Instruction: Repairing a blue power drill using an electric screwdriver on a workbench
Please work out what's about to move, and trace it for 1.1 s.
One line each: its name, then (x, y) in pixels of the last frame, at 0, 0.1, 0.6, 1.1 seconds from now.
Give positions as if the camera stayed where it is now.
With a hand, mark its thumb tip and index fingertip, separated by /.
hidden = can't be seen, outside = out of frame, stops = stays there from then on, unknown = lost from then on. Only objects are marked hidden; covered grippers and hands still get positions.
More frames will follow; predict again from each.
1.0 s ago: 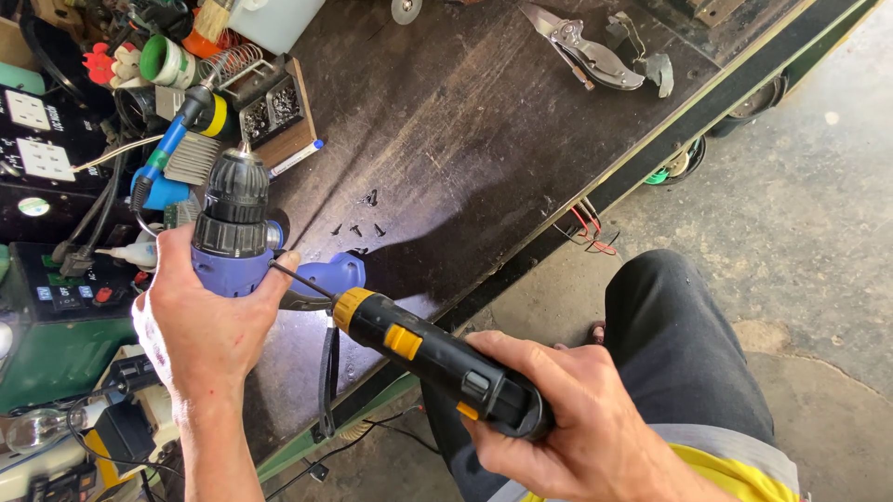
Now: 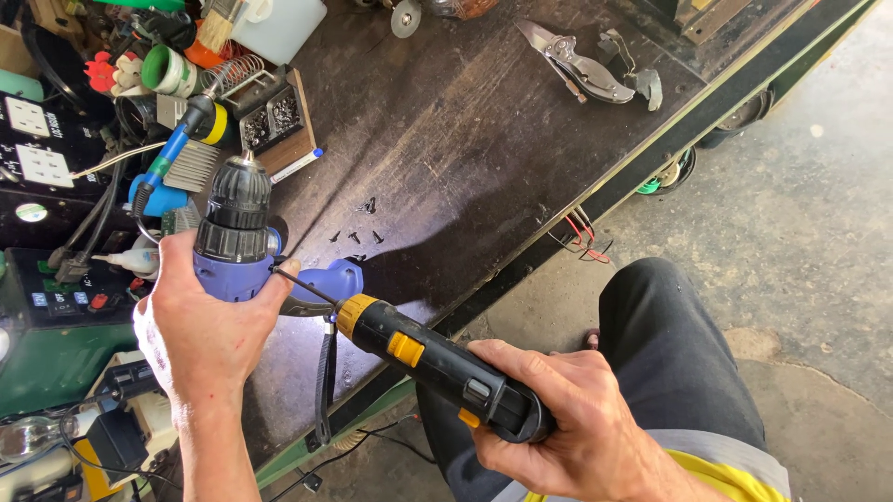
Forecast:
black and yellow electric screwdriver: (444, 367) (444, 366) (610, 376) hidden
right hand: (475, 411)/(468, 352) (477, 409)/(469, 352) (620, 385)/(608, 361) (415, 297)/(433, 298)

